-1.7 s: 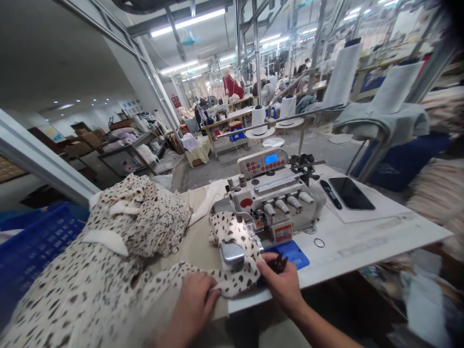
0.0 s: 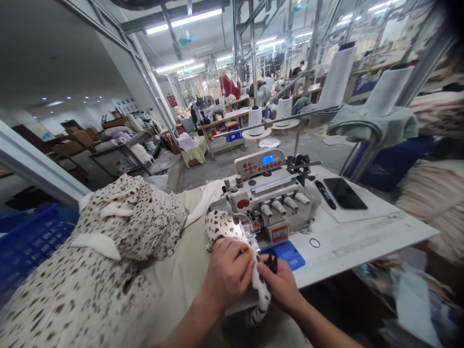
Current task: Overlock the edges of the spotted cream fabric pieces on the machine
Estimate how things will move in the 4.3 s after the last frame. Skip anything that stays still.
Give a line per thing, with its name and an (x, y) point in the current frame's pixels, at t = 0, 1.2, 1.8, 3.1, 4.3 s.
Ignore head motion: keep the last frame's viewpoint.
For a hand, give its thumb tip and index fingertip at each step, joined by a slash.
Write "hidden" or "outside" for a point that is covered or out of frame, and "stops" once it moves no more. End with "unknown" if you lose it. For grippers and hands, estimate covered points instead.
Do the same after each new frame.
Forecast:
spotted cream fabric piece: (241, 244) (235, 244) (234, 241) (230, 233) (207, 224)
left hand: (250, 260)/(255, 254) (257, 279)/(263, 263) (257, 277)/(262, 265) (258, 276)/(262, 264) (237, 241)/(240, 233)
right hand: (258, 263)/(254, 265) (258, 261)/(253, 265) (259, 260)/(257, 266) (260, 260)/(256, 265) (273, 259)/(266, 253)

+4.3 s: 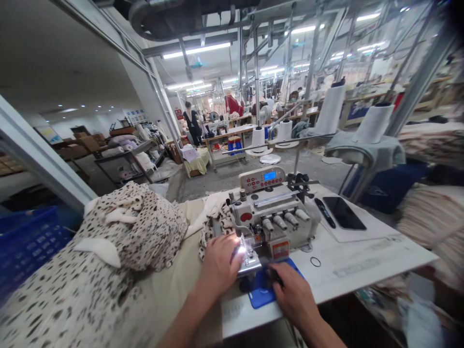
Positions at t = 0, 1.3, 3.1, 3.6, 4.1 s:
spotted cream fabric piece: (210, 235) (251, 321) outside hidden hidden
left hand: (239, 254)/(242, 246) outside unknown
right hand: (274, 276)/(267, 269) (284, 267)/(282, 264) outside unknown

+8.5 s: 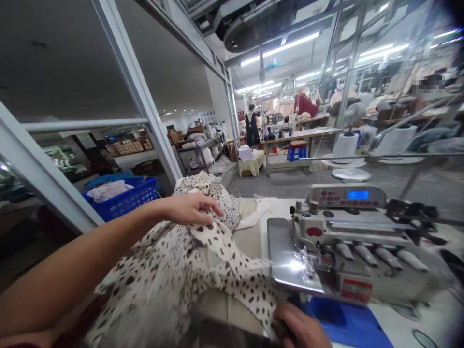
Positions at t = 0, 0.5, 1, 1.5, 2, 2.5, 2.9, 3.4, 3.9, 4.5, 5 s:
spotted cream fabric piece: (225, 266) (219, 284) (215, 279) (201, 268) (229, 248) (242, 305) (225, 280) (224, 277) (227, 276) (233, 277) (238, 275)
black thread snips: hidden hidden hidden hidden (283, 301) (315, 303) (320, 301) (323, 306) (329, 300) (328, 301) (335, 310)
left hand: (211, 223)/(220, 218) (221, 269)/(226, 266) (227, 255)/(227, 252) (215, 225)/(215, 223) (266, 213)/(258, 214) (296, 293)/(291, 293) (295, 288)/(288, 284) (295, 286)/(293, 277) (307, 289)/(299, 281) (302, 275)/(295, 273) (308, 274)/(307, 277)
right hand: (290, 338)/(276, 327) (286, 341)/(265, 320) (249, 330)/(245, 328) (216, 292)/(211, 292) (270, 300)/(266, 301) (297, 295)/(290, 297) (300, 291)/(294, 291) (304, 295)/(297, 295) (305, 285)/(302, 295) (308, 289)/(311, 304) (314, 290)/(310, 298)

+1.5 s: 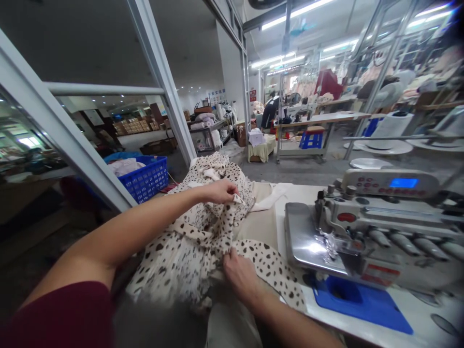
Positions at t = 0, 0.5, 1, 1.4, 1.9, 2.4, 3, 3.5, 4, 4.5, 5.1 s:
spotted cream fabric piece: (221, 242) (251, 226) (268, 276) (250, 254) (250, 251) (254, 251) (259, 251) (261, 250) (266, 253) stops
black thread snips: hidden (305, 277) (341, 281) (346, 280) (350, 285) (358, 280) (356, 281) (358, 289) (365, 290) hidden hidden
left hand: (237, 203)/(237, 202) (295, 194)/(284, 195) (324, 272)/(317, 270) (321, 267)/(312, 263) (322, 265)/(319, 257) (336, 269)/(326, 261) (330, 256)/(321, 254) (333, 256)/(332, 259) (333, 276)/(347, 266) (333, 272)/(342, 268) (334, 272)/(343, 266)
right hand: (234, 263)/(228, 263) (291, 275)/(286, 275) (323, 273)/(313, 274) (327, 270)/(317, 270) (332, 274)/(321, 273) (334, 265)/(328, 273) (336, 269)/(336, 282) (338, 271)/(331, 276) (346, 275)/(341, 286) (361, 271)/(363, 288) (360, 269)/(362, 284)

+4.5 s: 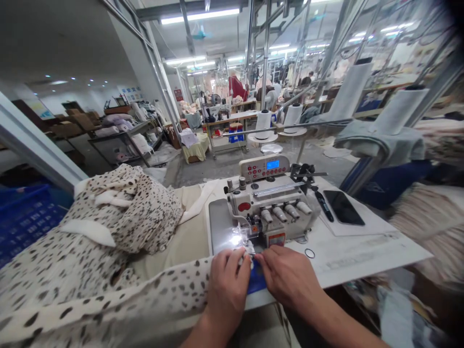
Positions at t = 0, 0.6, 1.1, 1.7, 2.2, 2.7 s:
spotted cream fabric piece: (178, 288) (178, 287) (182, 290) (180, 284) (178, 271) (165, 285)
left hand: (244, 266)/(250, 258) (244, 266)/(250, 256) (245, 268)/(251, 248) (243, 265)/(248, 252) (235, 242)/(240, 237) (225, 253)/(232, 246)
right hand: (261, 253)/(266, 266) (261, 250)/(265, 262) (258, 243)/(262, 255) (270, 259)/(263, 262) (271, 262)/(262, 261) (257, 283)/(254, 269)

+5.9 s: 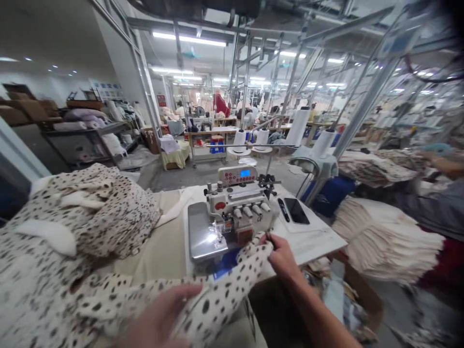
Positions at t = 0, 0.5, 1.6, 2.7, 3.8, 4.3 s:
spotted cream fabric piece: (218, 295) (233, 277) (212, 287) (191, 278) (207, 269) (203, 275)
black thread snips: (270, 240) (286, 229) (233, 272) (208, 287) (226, 257) (221, 262)
right hand: (261, 246)/(259, 249) (288, 236)/(283, 225) (221, 279)/(218, 279) (200, 283)/(194, 279) (208, 260)/(212, 257) (205, 267)/(210, 265)

